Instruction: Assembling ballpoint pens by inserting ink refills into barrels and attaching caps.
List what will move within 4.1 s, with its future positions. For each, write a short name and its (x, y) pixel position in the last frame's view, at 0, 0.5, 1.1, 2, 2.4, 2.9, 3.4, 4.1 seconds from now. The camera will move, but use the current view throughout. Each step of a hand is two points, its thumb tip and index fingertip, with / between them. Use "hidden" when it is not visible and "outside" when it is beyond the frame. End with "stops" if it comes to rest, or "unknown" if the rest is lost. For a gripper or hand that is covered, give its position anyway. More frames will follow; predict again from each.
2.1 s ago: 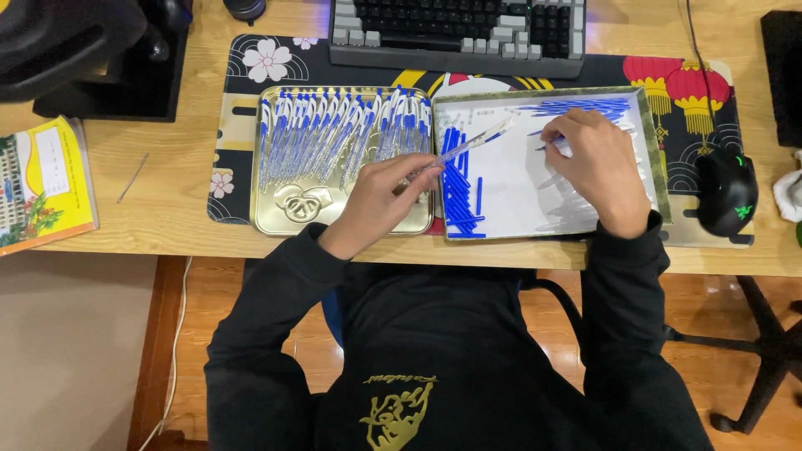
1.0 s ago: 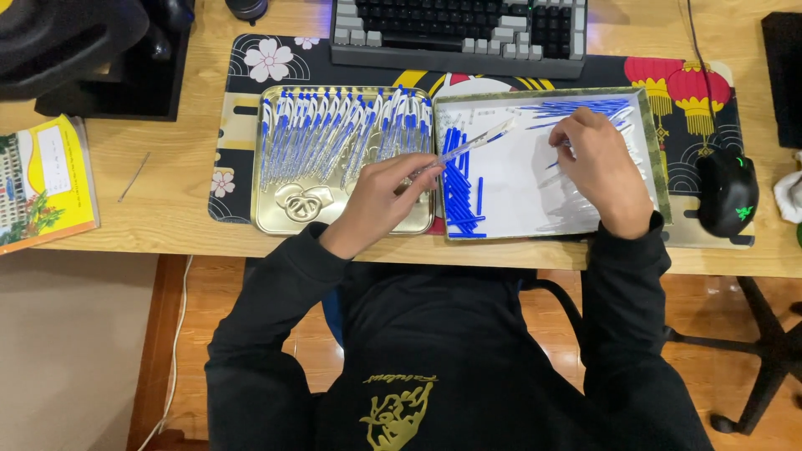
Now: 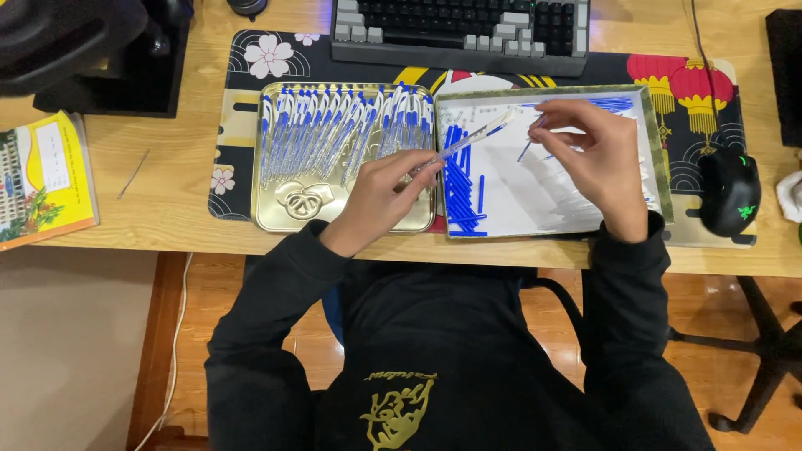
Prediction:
clear pen barrel with white clip: (464, 144) (462, 143) (464, 143) (477, 164) (469, 156) (468, 149) (467, 147) (473, 154)
thin blue ink refill: (534, 135) (537, 135) (617, 122) (554, 153) hidden hidden hidden hidden
blue plastic pen cap: (481, 194) (481, 194) (481, 194) (481, 194) (481, 194) (490, 198) (545, 141) (545, 135)
right hand: (535, 135)/(538, 108) (526, 136)/(522, 129) (611, 116)/(589, 115) (545, 153)/(532, 156) (495, 194)/(483, 174) (493, 203)/(491, 195) (562, 127)/(561, 134) (562, 127)/(562, 128)

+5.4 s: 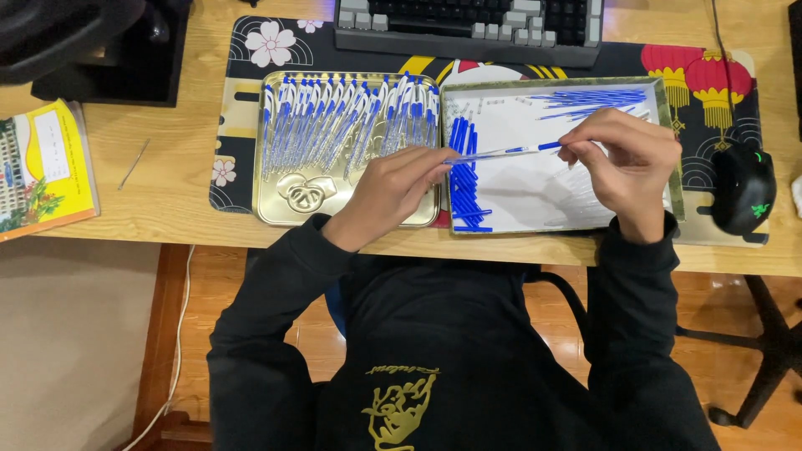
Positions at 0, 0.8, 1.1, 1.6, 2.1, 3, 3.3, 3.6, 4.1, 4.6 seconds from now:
clear pen barrel with white clip: (482, 155) (491, 175) (493, 179) (491, 187) (494, 161) (485, 148) (485, 147) (485, 148) (487, 148) (451, 106)
blue plastic pen cap: (551, 145) (542, 177) (549, 181) (544, 193) (548, 150) (539, 128) (538, 129) (538, 130) (539, 129) (493, 63)
black wired computer mouse: (743, 189) (743, 189) (743, 189) (743, 189) (743, 189) (766, 176) (725, 172) (745, 174) stops
left hand: (446, 175)/(458, 155) (451, 182)/(469, 168) (451, 186)/(473, 169) (452, 189)/(473, 175) (452, 180)/(461, 168) (450, 174)/(458, 156) (449, 173)/(456, 158) (450, 175)/(455, 156) (452, 173)/(457, 155) (425, 146)/(432, 127)
right hand: (563, 135)/(561, 141) (557, 173)/(542, 178) (562, 184)/(523, 174) (522, 212)/(502, 193) (556, 170)/(562, 120) (752, 180)/(789, 143) (707, 181)/(736, 138) (729, 176)/(747, 144) (736, 171)/(754, 143) (732, 154)/(730, 139)

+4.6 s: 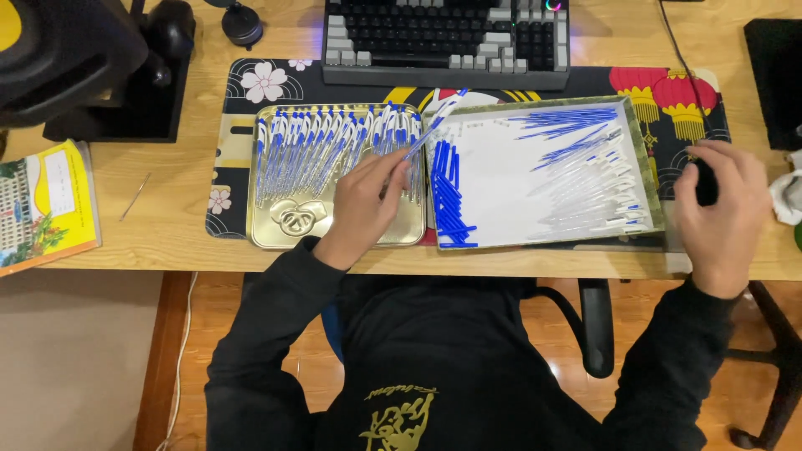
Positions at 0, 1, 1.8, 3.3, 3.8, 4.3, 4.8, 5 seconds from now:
clear pen barrel with white clip: (429, 132) (374, 133) (382, 149) hidden hidden hidden hidden hidden
blue plastic pen cap: (462, 91) (380, 90) (389, 107) hidden hidden hidden hidden hidden
black wired computer mouse: (707, 184) (687, 147) stops
clear pen barrel with white clip: hidden hidden hidden (460, 195) (463, 157) (450, 144) stops
left hand: (406, 169)/(412, 152) (382, 161)/(378, 133) (392, 169)/(391, 150) (440, 204)/(451, 191) (415, 178)/(426, 161) (409, 175)/(414, 155) stops
right hand: (693, 164)/(690, 150) (535, 185)/(530, 174) (572, 173)/(559, 155) (460, 200)/(458, 198) (502, 144)/(496, 141) (541, 146)/(542, 127) (516, 153)/(505, 131) (504, 166)/(491, 148)

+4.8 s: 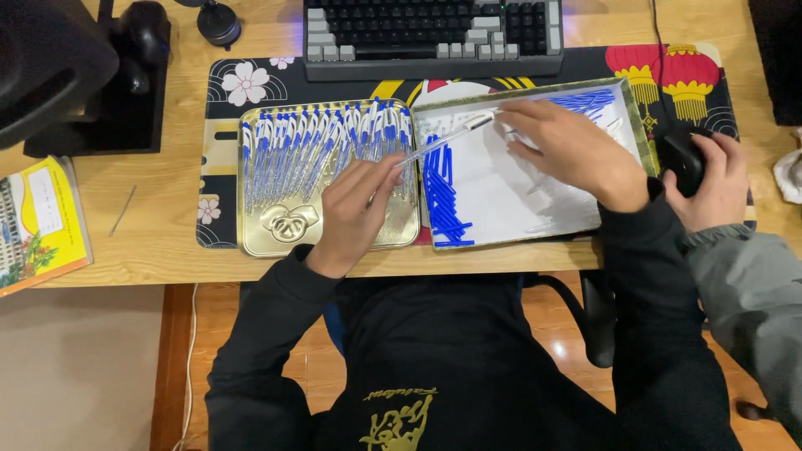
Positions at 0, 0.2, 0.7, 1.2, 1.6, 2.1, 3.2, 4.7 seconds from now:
clear pen barrel with white clip: (440, 142) (440, 140) (442, 142) (440, 143) (439, 142) (438, 142) (438, 144) (422, 149)
right hand: (511, 144)/(498, 121) (498, 159)/(484, 140) (496, 152)/(485, 134) (503, 150)/(496, 146) (506, 151)/(496, 143) (510, 150)/(521, 145) (529, 167)/(520, 165) (609, 149)/(607, 128)

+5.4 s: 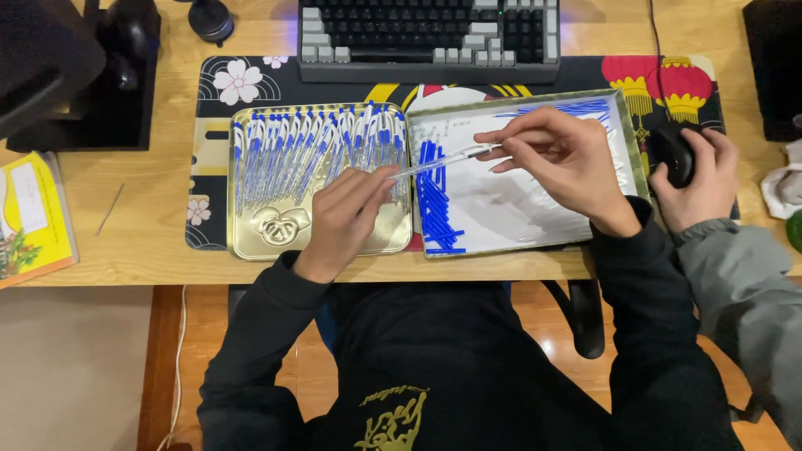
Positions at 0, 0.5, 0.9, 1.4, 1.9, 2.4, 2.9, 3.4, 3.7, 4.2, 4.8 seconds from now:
clear pen barrel with white clip: (439, 163) (440, 164) (440, 167) (439, 167) (439, 182) (446, 173) (448, 175) stops
left hand: (395, 186)/(398, 170) (395, 184)/(404, 167) (399, 183)/(406, 175) (402, 184)/(407, 179) (403, 184)/(411, 178) (406, 184)/(416, 175) (408, 192)/(412, 179) (409, 192)/(413, 179) (411, 194)/(413, 179) (411, 193)/(415, 181) (410, 192)/(420, 184)
right hand: (668, 166)/(685, 133) (500, 152)/(490, 145) (500, 154)/(486, 143) (505, 155)/(484, 145) (492, 188)/(475, 183) (514, 171)/(499, 138) (527, 156)/(525, 135) (526, 157)/(527, 137) (524, 157)/(525, 141) (524, 163)/(519, 150) (527, 167)/(525, 161)

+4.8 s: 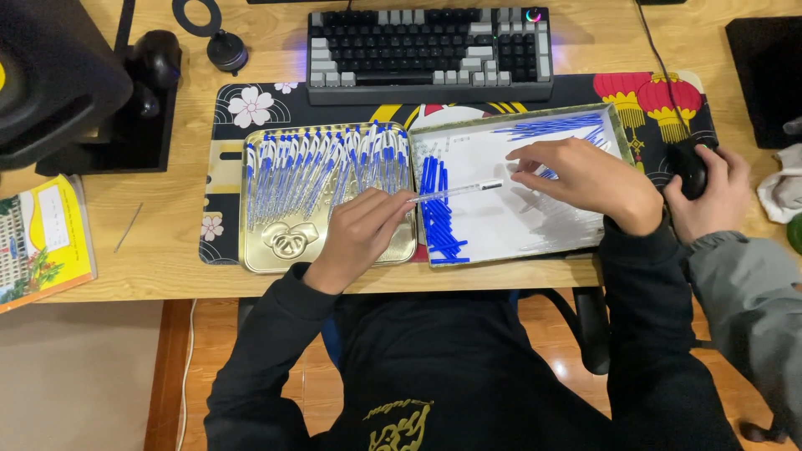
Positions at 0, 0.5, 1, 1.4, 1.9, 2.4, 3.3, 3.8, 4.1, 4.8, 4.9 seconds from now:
thin blue ink refill: hidden hidden hidden hidden (571, 165) (565, 168) (557, 166) stops
right hand: (521, 179)/(519, 174) (517, 179)/(513, 170) (530, 182)/(523, 169) (532, 173)/(534, 166) (594, 162)/(590, 152) (581, 169)/(580, 163) (572, 164)/(576, 162) (572, 164)/(574, 164) (570, 164)/(572, 161) (661, 174)/(699, 146) (562, 167)/(564, 156)

